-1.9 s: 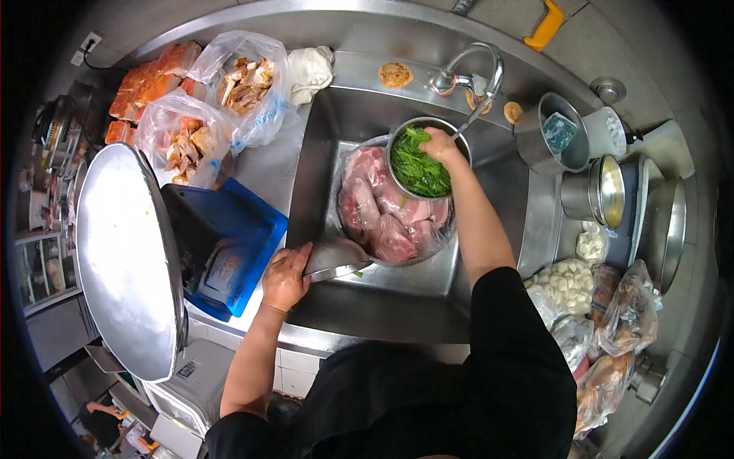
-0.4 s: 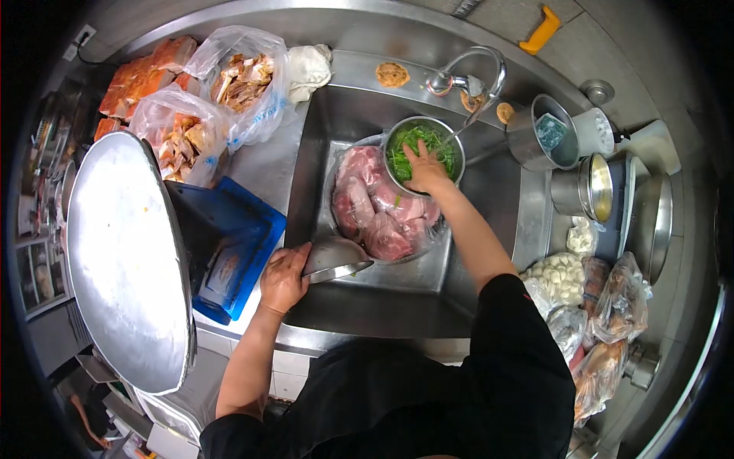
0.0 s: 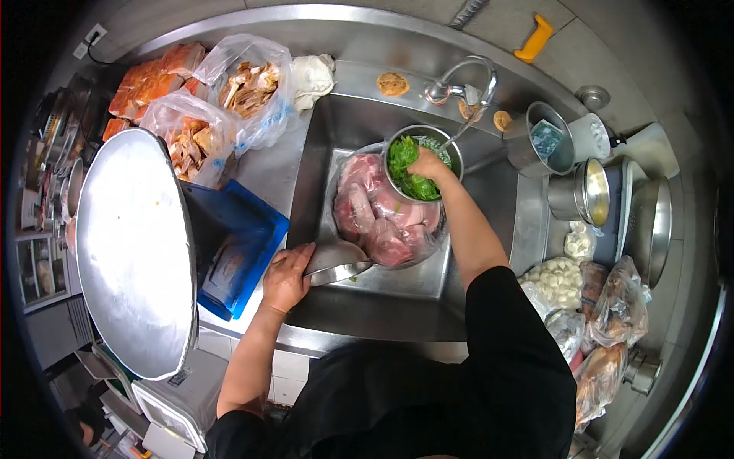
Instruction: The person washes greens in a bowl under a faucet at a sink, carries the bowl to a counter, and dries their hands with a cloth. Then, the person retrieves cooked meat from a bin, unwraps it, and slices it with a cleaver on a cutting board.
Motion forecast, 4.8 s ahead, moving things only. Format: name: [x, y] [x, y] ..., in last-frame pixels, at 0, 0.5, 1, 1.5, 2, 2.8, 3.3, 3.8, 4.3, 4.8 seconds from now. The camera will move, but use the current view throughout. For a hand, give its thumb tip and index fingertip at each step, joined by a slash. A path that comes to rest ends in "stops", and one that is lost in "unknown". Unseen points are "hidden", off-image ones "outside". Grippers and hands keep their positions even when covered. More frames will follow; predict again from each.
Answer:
shallow steel bowl: [337, 262] [379, 232] [378, 229] [382, 227] [380, 225] [378, 226] [375, 232] [380, 225] stops
leafy greens: [414, 168] [423, 163] [380, 234] [382, 229] [380, 228] [390, 213] [370, 234] [381, 227] [378, 225] [375, 225]
left hand: [307, 274]/[312, 244] [352, 238]/[346, 229] [347, 234]/[344, 221] [353, 234]/[349, 222] [352, 230]/[349, 217] [349, 230]/[345, 216] [346, 237]/[343, 222] [348, 232]/[349, 217] [347, 229]/[346, 215] [344, 231]/[342, 216]
right hand: [411, 166]/[414, 152] [418, 164]/[415, 150] [394, 208]/[395, 186] [390, 160]/[396, 151] [397, 181]/[406, 162] [410, 168]/[403, 168] [365, 243]/[366, 216] [422, 142]/[433, 139] [393, 144]/[390, 154] [404, 155]/[394, 156]

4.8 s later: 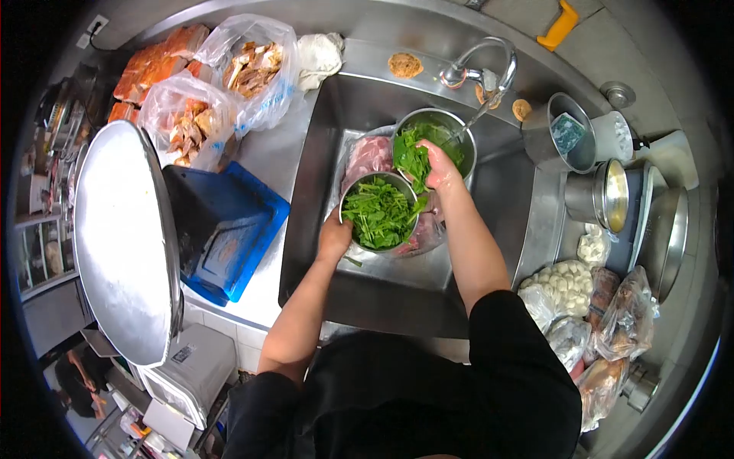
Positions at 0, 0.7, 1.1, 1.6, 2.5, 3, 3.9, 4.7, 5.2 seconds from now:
shallow steel bowl: [380, 211] [382, 210] [382, 211] [383, 212] [380, 213] [380, 216] [363, 239] [328, 284] [326, 283]
deep steel pot: [435, 147] [435, 147] [435, 147] [435, 147] [435, 147] [435, 147] [434, 150] [442, 256] [476, 265]
leafy greens: [381, 212] [382, 210] [383, 211] [382, 214] [380, 214] [380, 219] [364, 241] [329, 286] [327, 286]
left hand: [348, 217]/[346, 201] [350, 217]/[349, 199] [351, 217]/[349, 198] [351, 217]/[351, 200] [350, 221]/[348, 201] [348, 225]/[348, 208] [333, 244]/[334, 229] [295, 293]/[296, 275] [294, 291]/[297, 272]
right hand: [415, 140]/[404, 141] [414, 128]/[417, 119] [401, 146]/[398, 150] [407, 174]/[405, 164] [405, 140]/[411, 137] [405, 163]/[398, 171] [411, 155]/[420, 156] [443, 263]/[447, 257] [524, 295]/[505, 274]

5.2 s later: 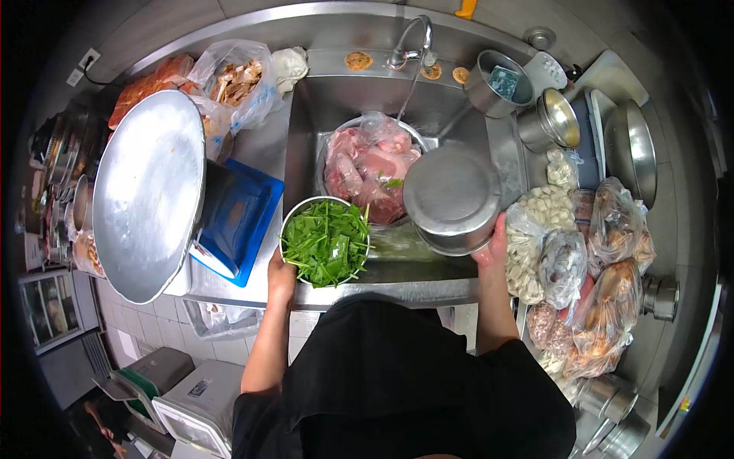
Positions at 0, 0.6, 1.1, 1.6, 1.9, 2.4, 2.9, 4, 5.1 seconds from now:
shallow steel bowl: [325, 240] [324, 244] [328, 241] [361, 237] [377, 237] [396, 228] [386, 246] [332, 226] [359, 187]
deep steel pot: [453, 200] [398, 124] [407, 144] [675, 228] [658, 289] [647, 337] [647, 258] stops
leafy greens: [326, 242] [325, 245] [329, 242] [361, 238] [379, 238] [397, 229] [387, 245] [333, 227] [355, 187]
left hand: [297, 252]/[297, 235] [297, 256]/[295, 241] [302, 249]/[307, 238] [337, 245]/[342, 231] [356, 249]/[359, 236] [373, 234]/[376, 225] [364, 258]/[367, 247] [307, 240]/[305, 224] [334, 196]/[334, 186]
right hand: [503, 211]/[481, 198] [378, 89]/[392, 95] [479, 128]/[459, 132] [688, 244]/[688, 235] [673, 290]/[675, 283] [663, 336]/[664, 333] [661, 251]/[665, 241] [424, 141]/[427, 135] [369, 195]/[401, 148]

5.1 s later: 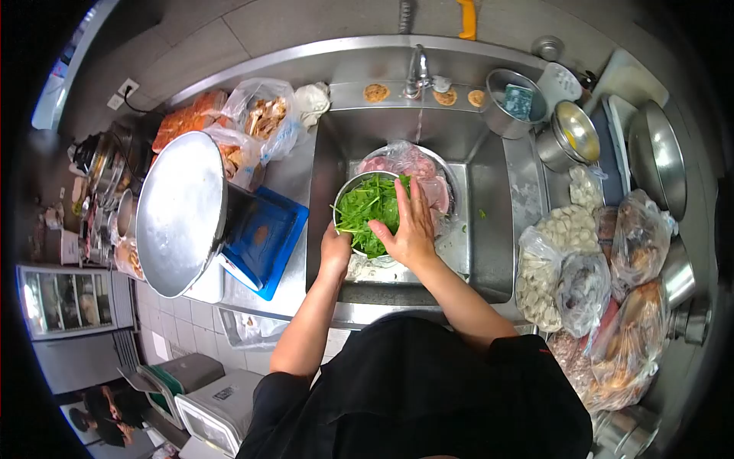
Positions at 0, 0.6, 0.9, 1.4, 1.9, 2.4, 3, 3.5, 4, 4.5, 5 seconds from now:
shallow steel bowl: [373, 213] [465, 215] [505, 227] [516, 229] [528, 234] [535, 238] [535, 239] [534, 239] [532, 239] [529, 242] [451, 243]
leafy greens: [369, 213] [458, 210] [505, 222] [520, 227] [534, 233] [540, 239] [541, 239] [541, 239] [539, 240] [538, 242] [412, 305]
left hand: [349, 222]/[351, 213] [444, 214]/[439, 187] [503, 225]/[498, 208] [523, 227]/[518, 215] [534, 236]/[534, 220] [538, 240]/[540, 230] [538, 242]/[542, 225] [538, 240]/[541, 223] [537, 242]/[540, 222] [538, 246]/[537, 224] [463, 239]/[458, 219]
right hand: [371, 221]/[401, 177] [447, 210]/[475, 191] [491, 218]/[514, 207] [494, 218]/[518, 211] [498, 221]/[527, 218] [504, 223]/[534, 222] [509, 223]/[533, 219] [505, 224]/[533, 221] [498, 224]/[531, 220] [511, 228]/[521, 215] [435, 243]/[440, 217]

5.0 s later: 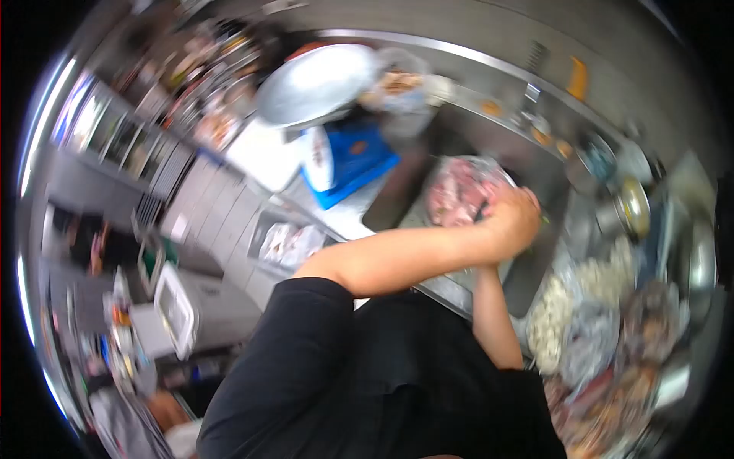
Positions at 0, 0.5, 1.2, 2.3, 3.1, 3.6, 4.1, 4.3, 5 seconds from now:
shallow steel bowl: [505, 212] [328, 227] [191, 262] [144, 235] [133, 214] [136, 208] [130, 195] [129, 192] [127, 199]
leafy greens: [455, 240] [322, 225] [191, 264] [144, 235] [133, 213] [136, 208] [130, 195] [129, 192] [127, 199]
left hand: [515, 210]/[518, 189] [311, 239]/[306, 226] [197, 272]/[200, 268] [139, 247]/[141, 246] [126, 226]/[126, 227] [118, 217]/[117, 217] [115, 195]/[115, 196] [121, 199]/[121, 199] [132, 224]/[134, 226]
right hand: [493, 207]/[503, 196] [314, 232]/[318, 205] [175, 253]/[176, 249] [144, 222]/[146, 220] [138, 206]/[137, 206] [135, 200]/[136, 200] [130, 187]/[130, 186] [129, 184]/[130, 183] [127, 192]/[127, 193]

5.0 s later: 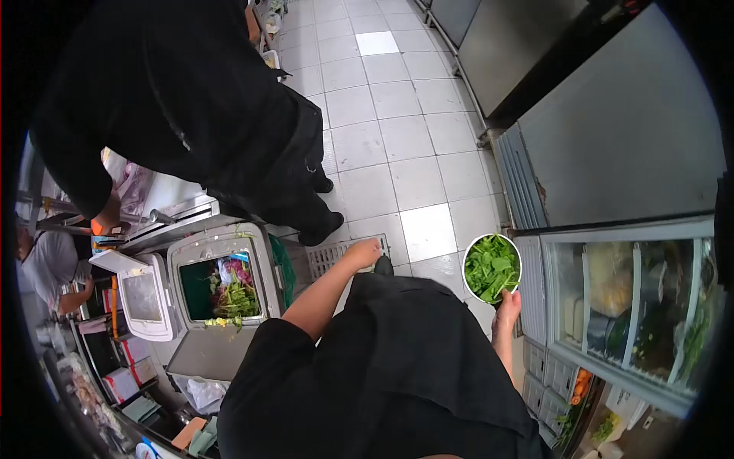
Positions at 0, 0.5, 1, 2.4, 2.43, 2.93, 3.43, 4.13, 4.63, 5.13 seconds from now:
shallow steel bowl: [492, 269] [476, 155] [434, 139] [423, 94] [422, 93] [384, 35] outside outside outside outside
leafy greens: [492, 269] [476, 154] [433, 137] [423, 92] [422, 91] [383, 33] outside outside outside outside
left hand: [378, 249]/[377, 244] [390, 189]/[387, 191] [419, 163]/[419, 165] [375, 109]/[379, 113] [375, 104]/[379, 107] [363, 37]/[358, 41] outside outside outside outside
right hand: [505, 287]/[504, 286] [495, 168]/[493, 166] [452, 141]/[451, 142] [444, 97]/[446, 99] [443, 96]/[443, 97] [409, 43]/[412, 45] [391, 0]/[396, 2] outside outside outside

